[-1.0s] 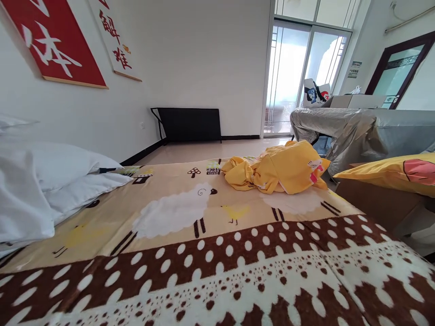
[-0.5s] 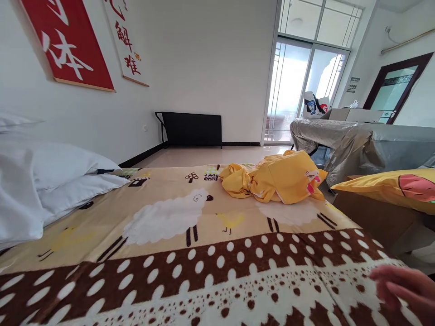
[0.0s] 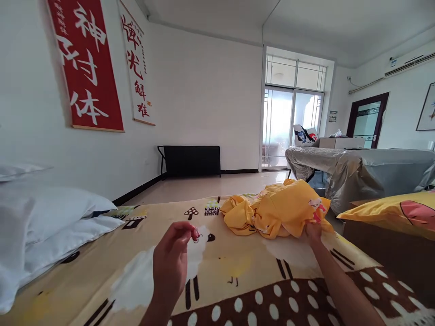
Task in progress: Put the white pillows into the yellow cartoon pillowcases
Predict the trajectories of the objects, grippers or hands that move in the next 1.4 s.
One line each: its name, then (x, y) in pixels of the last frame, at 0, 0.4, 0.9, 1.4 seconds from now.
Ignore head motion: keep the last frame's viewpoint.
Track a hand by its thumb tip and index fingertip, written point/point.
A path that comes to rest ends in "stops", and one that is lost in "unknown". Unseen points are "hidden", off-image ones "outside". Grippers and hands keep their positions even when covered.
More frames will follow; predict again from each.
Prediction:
yellow rabbit-print pillowcase: (295, 206) (276, 193) (238, 283) (246, 256)
left hand: (189, 230)/(190, 231) (194, 239)/(199, 237) (184, 242)/(182, 228) (185, 257)/(180, 265)
right hand: (305, 210)/(303, 213) (261, 168)/(262, 175) unknown

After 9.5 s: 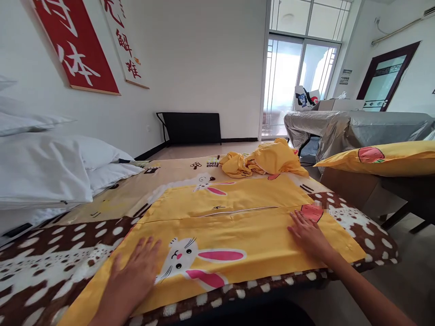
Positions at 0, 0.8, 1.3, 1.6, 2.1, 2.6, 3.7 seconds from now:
left hand: (154, 259)/(165, 240) (170, 241)/(170, 232) (194, 197)/(190, 194) (197, 189)/(198, 185) (192, 191)/(191, 188) (177, 192)/(180, 189) (167, 196)/(166, 195)
right hand: (290, 228)/(291, 214) (285, 210)/(284, 199) (265, 189)/(266, 186) (257, 184)/(257, 180) (263, 183)/(263, 181) (273, 182)/(275, 178) (275, 184)/(277, 181)

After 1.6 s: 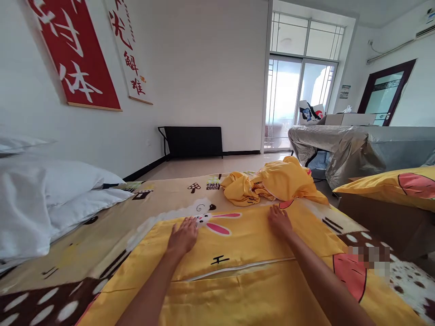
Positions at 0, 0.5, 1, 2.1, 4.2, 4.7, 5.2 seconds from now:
left hand: (196, 229)/(197, 221) (189, 229)/(188, 222) (170, 232)/(173, 225) (156, 240)/(155, 236) (234, 315)/(252, 291) unknown
right hand: (271, 218)/(270, 211) (277, 215)/(275, 210) (290, 214)/(290, 207) (293, 218)/(293, 211) unknown

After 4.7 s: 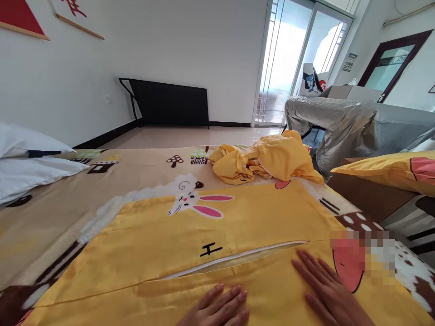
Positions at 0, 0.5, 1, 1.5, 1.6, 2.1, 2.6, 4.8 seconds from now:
yellow rabbit-print pillowcase: (224, 265) (232, 266) (231, 257) (232, 258) (233, 258) (233, 260) (232, 262) (236, 259)
right hand: (307, 298)/(296, 264) (273, 252)/(262, 234) (239, 249)/(229, 238) (238, 272)/(238, 271) (238, 273)/(241, 274) (237, 277)/(239, 276) (231, 297)/(241, 287) unknown

